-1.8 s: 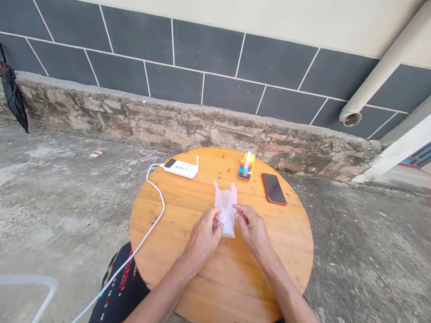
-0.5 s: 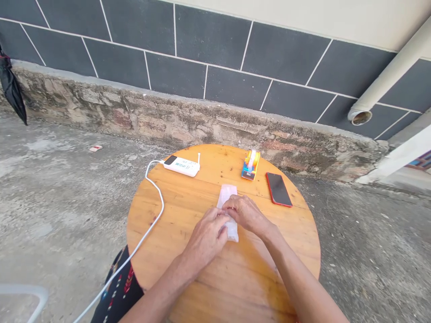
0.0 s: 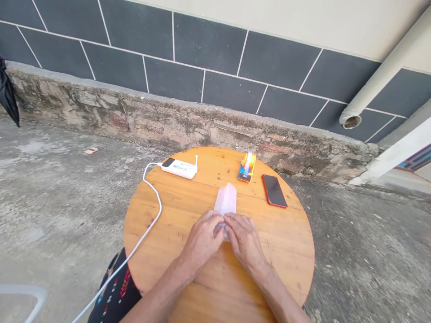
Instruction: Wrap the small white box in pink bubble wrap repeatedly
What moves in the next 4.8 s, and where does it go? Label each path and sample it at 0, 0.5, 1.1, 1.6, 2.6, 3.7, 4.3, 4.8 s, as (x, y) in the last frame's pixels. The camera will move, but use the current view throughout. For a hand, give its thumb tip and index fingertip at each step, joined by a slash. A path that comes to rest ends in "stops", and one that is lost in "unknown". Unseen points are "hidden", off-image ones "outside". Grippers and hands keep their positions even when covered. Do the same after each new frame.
pink bubble wrap pouch: (226, 208) (226, 212) (225, 212) (223, 213) (223, 217) (222, 221) stops
small white box: (224, 228) (221, 228) (221, 228) (221, 228) (223, 230) (218, 236) stops
left hand: (220, 228)/(229, 225) (223, 201)/(220, 208) (221, 204)/(219, 210) (220, 206)/(218, 210) (217, 236)/(232, 219) (218, 216)/(215, 221) (221, 211)/(217, 217) (214, 218)/(211, 223)
right hand: (230, 226)/(221, 219) (230, 227)/(221, 222) (222, 234)/(221, 223) (229, 238)/(220, 221) (227, 230)/(225, 226) (228, 243)/(221, 226) stops

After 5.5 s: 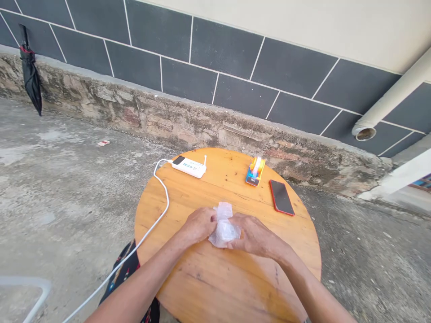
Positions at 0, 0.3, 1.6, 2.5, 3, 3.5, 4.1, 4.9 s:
pink bubble wrap pouch: (224, 226) (222, 227) (224, 233) (224, 237) (223, 239) (224, 236) (224, 228) (223, 237)
small white box: (226, 232) (225, 231) (227, 248) (227, 249) (226, 249) (225, 244) (225, 231) (223, 239)
left hand: (214, 224)/(214, 229) (212, 228)/(213, 231) (211, 255)/(228, 244) (213, 257)/(227, 245) (212, 257)/(228, 245) (212, 249)/(231, 240) (222, 234)/(230, 233) (219, 244)/(226, 229)
right hand: (231, 243)/(227, 234) (233, 244)/(225, 231) (237, 226)/(227, 220) (226, 220)/(222, 226) (224, 225)/(216, 233) (226, 223)/(218, 228) (228, 241)/(228, 220) (228, 253)/(228, 231)

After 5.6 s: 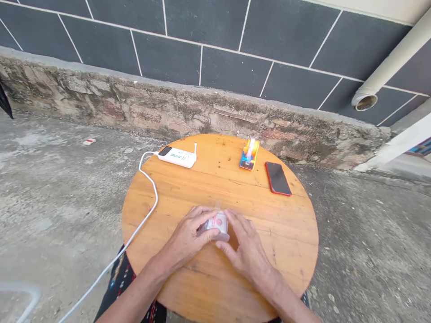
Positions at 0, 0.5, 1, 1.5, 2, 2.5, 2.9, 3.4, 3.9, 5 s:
left hand: (216, 230)/(223, 214) (204, 237)/(209, 222) (210, 232)/(219, 225) stops
right hand: (223, 240)/(224, 216) (224, 237)/(217, 222) (234, 209)/(230, 205) (225, 209)/(220, 213) (225, 204)/(221, 208) (220, 203)/(217, 202) (219, 202)/(220, 209) (219, 202)/(219, 208) (221, 201)/(220, 207) (222, 211)/(222, 218)

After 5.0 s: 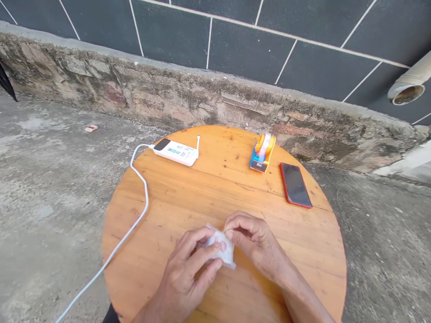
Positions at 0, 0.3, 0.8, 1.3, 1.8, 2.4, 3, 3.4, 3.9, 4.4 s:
left hand: (212, 257)/(222, 250) (213, 254)/(223, 248) (215, 255)/(223, 248) (213, 255)/(221, 250) (206, 273)/(211, 229) (211, 257)/(211, 221) (196, 255)/(202, 253) (195, 261)/(205, 253) (204, 252)/(209, 249) (204, 253)/(208, 256)
right hand: (227, 231)/(227, 242) (230, 238)/(223, 246) (233, 244)/(225, 254) (242, 236)/(224, 234) (239, 249)/(231, 224) (232, 257)/(224, 221) (238, 261)/(231, 231) (238, 267)/(233, 235) (234, 261)/(234, 248) (237, 258)/(232, 245)

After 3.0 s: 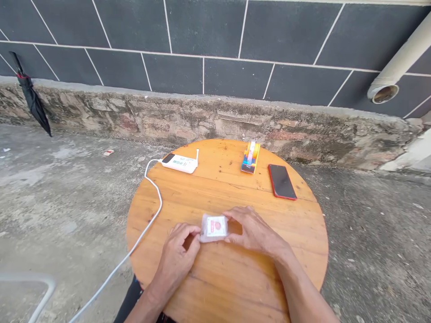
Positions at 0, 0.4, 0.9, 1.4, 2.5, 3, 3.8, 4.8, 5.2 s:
left hand: (196, 237)/(201, 235) (195, 240)/(203, 234) (202, 234)/(206, 233) (202, 234)/(206, 237) (207, 216)/(214, 205) (201, 216)/(209, 207) (205, 213)/(213, 205) (200, 224)/(204, 222) (204, 225)/(208, 223)
right hand: (228, 240)/(223, 217) (228, 243)/(224, 220) (225, 239)/(225, 230) (228, 237)/(223, 228) (231, 224)/(230, 208) (238, 226)/(237, 211) (235, 226)/(236, 212) (246, 242)/(243, 238) (235, 226)/(233, 223)

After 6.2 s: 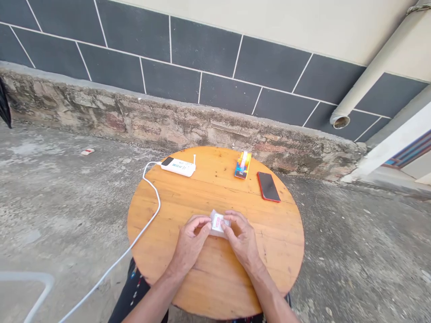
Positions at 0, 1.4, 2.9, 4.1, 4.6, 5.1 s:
small white box: (219, 223) (218, 223) (219, 223) (221, 227) (223, 230) (218, 249)
small piece of clear tape: hidden hidden hidden hidden (229, 200) (233, 187)
left hand: (210, 223)/(213, 222) (210, 224)/(214, 224) (212, 226)/(215, 227) (214, 228)/(214, 229) (215, 232)/(213, 216) (210, 229)/(216, 227)
right hand: (225, 224)/(223, 219) (225, 222)/(222, 218) (227, 218)/(221, 219) (230, 202)/(228, 208) (235, 198)/(232, 204) (235, 186)/(235, 191)

